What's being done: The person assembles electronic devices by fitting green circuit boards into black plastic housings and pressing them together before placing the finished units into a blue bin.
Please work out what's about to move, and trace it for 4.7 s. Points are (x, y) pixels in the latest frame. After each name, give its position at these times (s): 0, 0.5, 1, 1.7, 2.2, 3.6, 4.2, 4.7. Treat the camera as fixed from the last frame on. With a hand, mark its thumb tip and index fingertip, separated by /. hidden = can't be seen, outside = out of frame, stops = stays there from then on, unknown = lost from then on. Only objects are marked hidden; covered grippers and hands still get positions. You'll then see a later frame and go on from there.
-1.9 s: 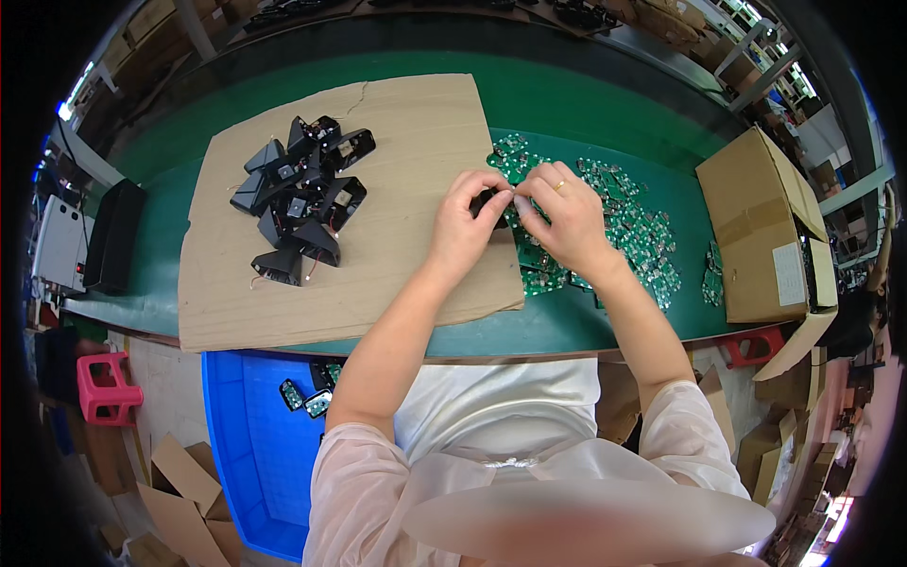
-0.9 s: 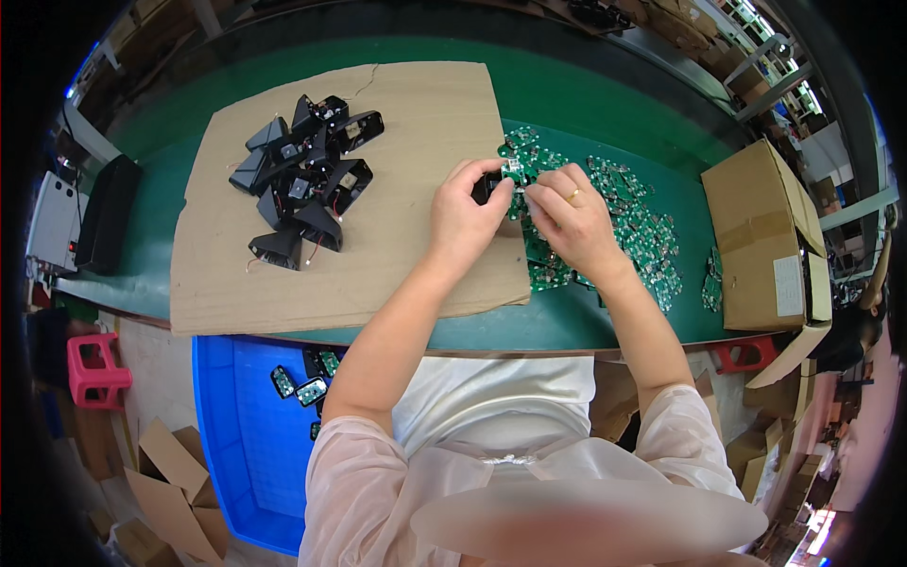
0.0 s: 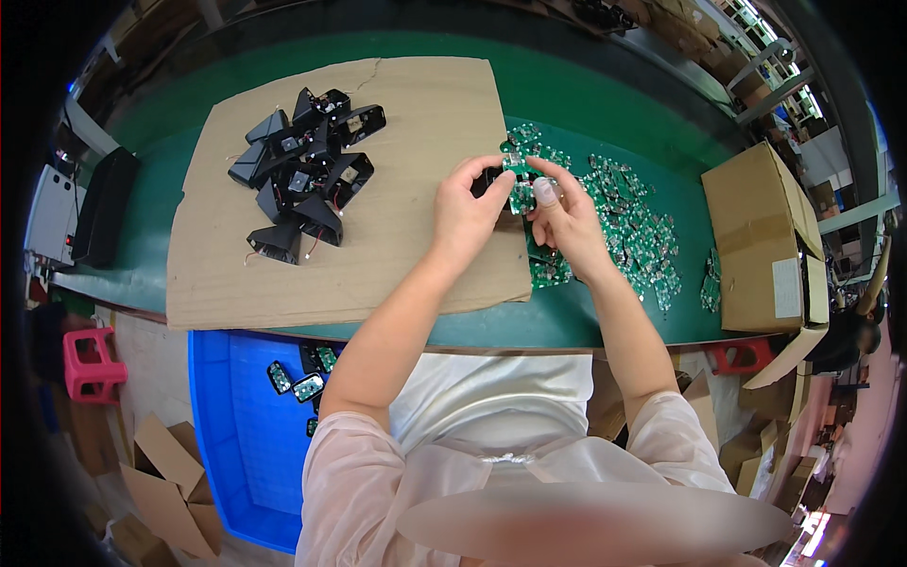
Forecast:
black plastic housing: (489, 183) (487, 180) (484, 175) (498, 183) (537, 189) (540, 169) (521, 201) (529, 189)
green circuit board: (520, 186) (511, 181) (514, 172) (530, 188) (521, 189) (522, 174) (547, 193) (531, 214)
left hand: (508, 173)/(503, 160) (505, 170)/(502, 157) (501, 162)/(496, 146) (508, 185)/(506, 148) (517, 172)/(521, 170) (510, 160)/(518, 157) (519, 172)/(527, 162) (533, 188)/(541, 183)
right hand: (535, 180)/(529, 163) (514, 173)/(513, 166) (534, 183)/(528, 167) (549, 197)/(556, 182) (548, 196)/(556, 176) (542, 186)/(550, 175) (567, 205)/(581, 170) (546, 222)/(547, 212)

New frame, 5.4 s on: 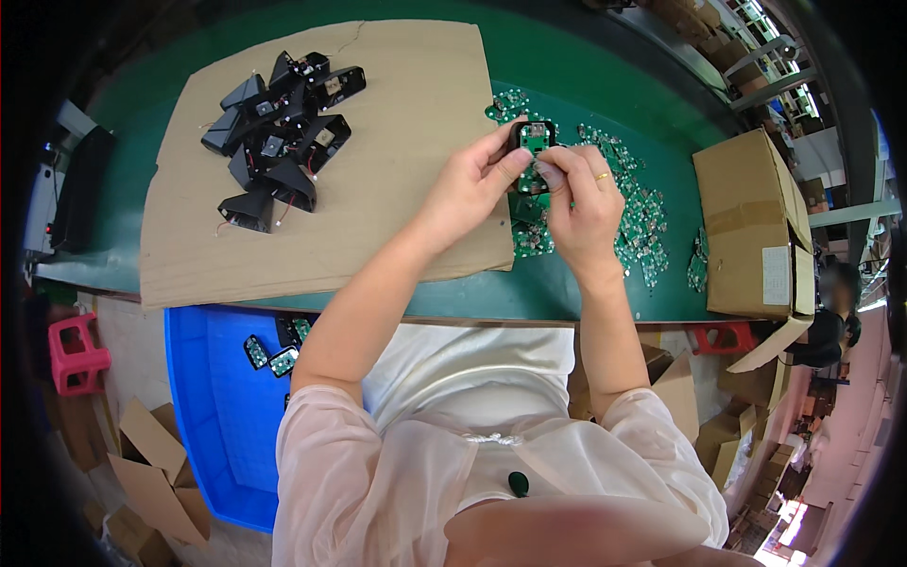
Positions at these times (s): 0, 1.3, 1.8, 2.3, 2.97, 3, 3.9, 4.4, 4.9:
black plastic housing: (533, 150) (293, 364) hidden hidden hidden hidden hidden hidden hidden
black plastic housing: (292, 184) (315, 189) (419, 190) (474, 115) (498, 140) (497, 140) (503, 144) (493, 156) (485, 149)
green circuit board: hidden hidden hidden (515, 114) (519, 111) (518, 112) (514, 133) (509, 160) (514, 162)
left hand: (526, 150)/(530, 123) (299, 351)/(287, 346) (404, 200)/(400, 166) (458, 115)/(453, 115) (487, 133)/(485, 122) (488, 133)/(487, 122) (497, 128)/(494, 121) (508, 143)/(504, 131) (508, 144)/(508, 134)
right hand: (549, 163)/(549, 155) (336, 175)/(335, 158) (481, 142)/(468, 137) (524, 115)/(514, 98) (539, 119)/(540, 93) (537, 119)/(538, 94) (532, 135)/(537, 120) (525, 152)/(527, 135) (531, 148)/(536, 143)

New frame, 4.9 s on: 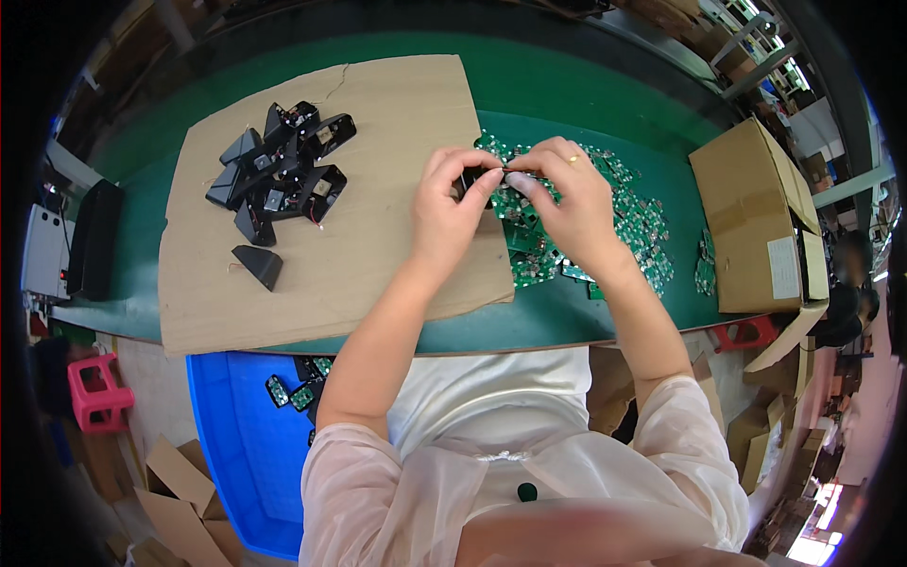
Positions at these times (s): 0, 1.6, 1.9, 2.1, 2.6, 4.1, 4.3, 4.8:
black plastic housing: (475, 184) (475, 179) (471, 179) (471, 178) (471, 179) (484, 184) (470, 170) (473, 268)
green circuit board: (506, 193) (504, 180) (501, 180) (503, 179) (502, 178) (503, 179) (488, 167) (487, 259)
left hand: (498, 175)/(497, 165) (492, 165)/(488, 158) (489, 163)/(485, 155) (490, 163)/(485, 155) (491, 163)/(486, 151) (496, 170)/(491, 158) (479, 154)/(475, 139) (452, 254)/(458, 231)
right hand: (520, 177)/(525, 171) (517, 193)/(521, 187) (515, 190)/(520, 184) (517, 190)/(520, 183) (516, 191)/(519, 185) (506, 179)/(512, 165) (491, 164)/(496, 147) (517, 257)/(521, 230)

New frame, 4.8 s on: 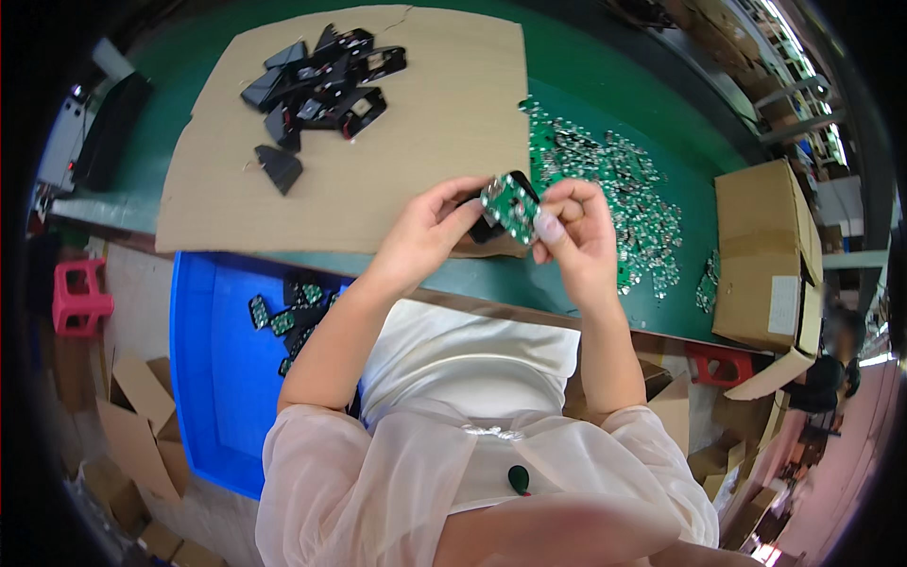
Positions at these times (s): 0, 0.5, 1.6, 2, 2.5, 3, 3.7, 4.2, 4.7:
black plastic housing: (496, 213) (448, 311) (448, 296) (401, 337) (283, 292) (309, 290) (309, 290) hidden hidden
green circuit board: (512, 207) (453, 321) (449, 292) (404, 333) (285, 290) (312, 292) (312, 292) hidden hidden
black plastic housing: (279, 167) (279, 167) (279, 167) (279, 167) (279, 167) (279, 167) (311, 158) (495, 184) (515, 134)
left hand: (478, 196)/(487, 178) (460, 308)/(470, 286) (455, 312)/(431, 251) (403, 342)/(391, 304) (288, 279)/(282, 278) (225, 237)/(219, 208) (307, 155)/(303, 127) (498, 174)/(489, 155) (508, 123)/(505, 115)
right hand: (542, 211)/(551, 188) (478, 330)/(479, 312) (468, 300)/(461, 289) (417, 348)/(403, 295) (416, 318)/(403, 283) (474, 240)/(461, 228) (495, 240)/(488, 218) (517, 205)/(520, 190) (595, 152)/(593, 143)

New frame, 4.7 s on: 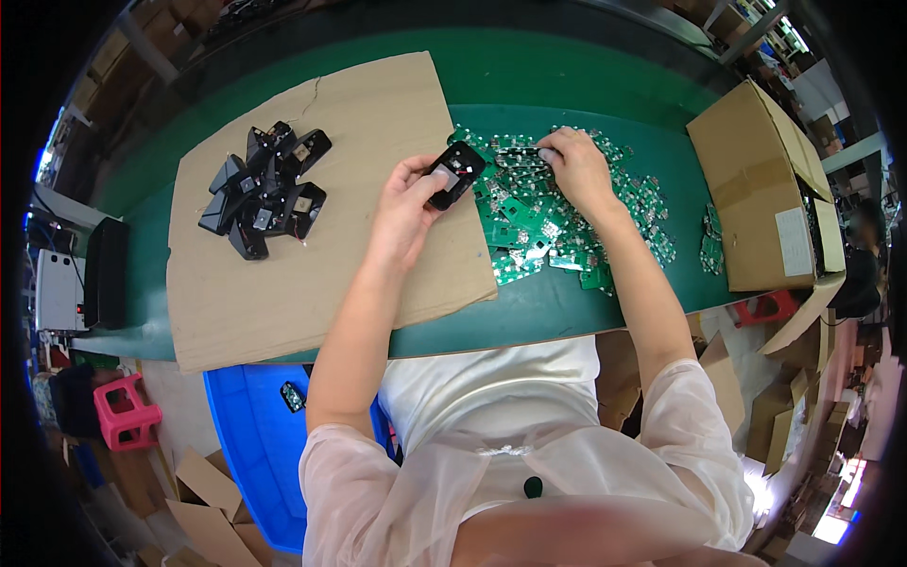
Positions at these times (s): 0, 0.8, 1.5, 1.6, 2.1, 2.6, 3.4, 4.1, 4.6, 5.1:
black plastic housing: (453, 173) (454, 186) (448, 182) (448, 181) (462, 180) (454, 194) (460, 188) (453, 188) (450, 189) (457, 187)
green circuit board: (546, 155) (481, 169) (481, 169) (475, 169) (472, 184) (493, 200) (483, 208) (480, 185) stops
left hand: (440, 167)/(438, 157) (453, 169)/(443, 166) (451, 169)/(437, 162) (449, 168)/(435, 160) (466, 171)/(458, 162) (482, 188)/(487, 170) (475, 176)/(474, 160) (472, 179)/(462, 167) stops
right hand: (546, 152)/(542, 143) (512, 186)/(507, 169) (512, 183)/(505, 173) (508, 183)/(500, 173) (500, 185)/(504, 167) (507, 185)/(515, 186) (499, 193)/(505, 187) unknown

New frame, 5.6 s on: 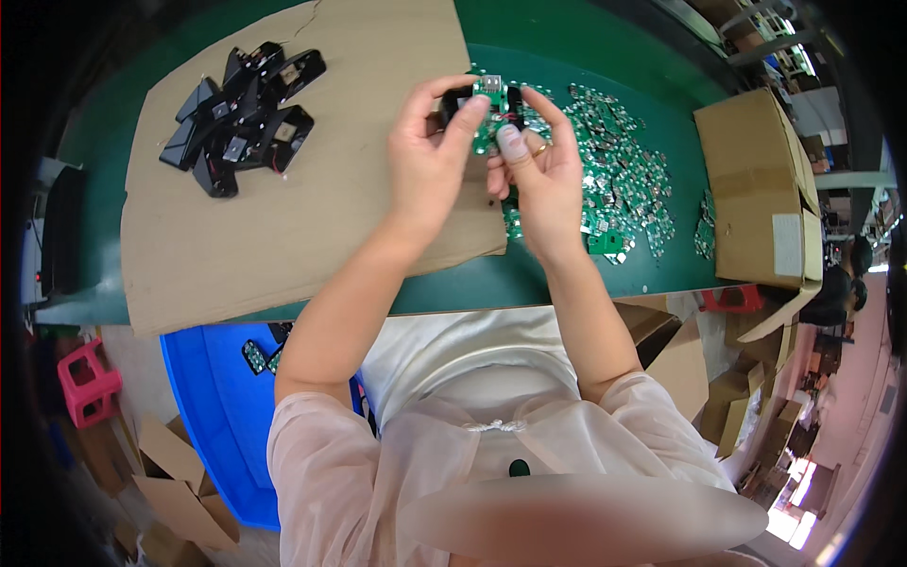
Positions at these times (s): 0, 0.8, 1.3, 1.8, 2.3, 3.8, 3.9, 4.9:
black plastic housing: (475, 108) (507, 139) (515, 136) (508, 135) (344, 350) hidden hidden hidden
green circuit board: (490, 113) (497, 168) (516, 137) (508, 135) (344, 350) hidden hidden hidden
black plastic housing: (286, 137) (286, 137) (286, 137) (286, 137) (286, 137) (443, 102) (450, 102) (481, 153)
left hand: (477, 100)/(474, 89) (508, 142)/(503, 128) (519, 143)/(504, 122) (500, 138)/(488, 115) (343, 351)/(318, 322) (454, 103)/(448, 91) (459, 102)/(453, 90) (488, 131)/(485, 118)
right hand: (504, 125)/(516, 100) (519, 184)/(522, 169) (532, 146)/(532, 137) (511, 157)/(521, 119) (375, 336)/(338, 287) (583, 102)/(593, 90) (600, 98)/(612, 90) (531, 151)/(546, 122)

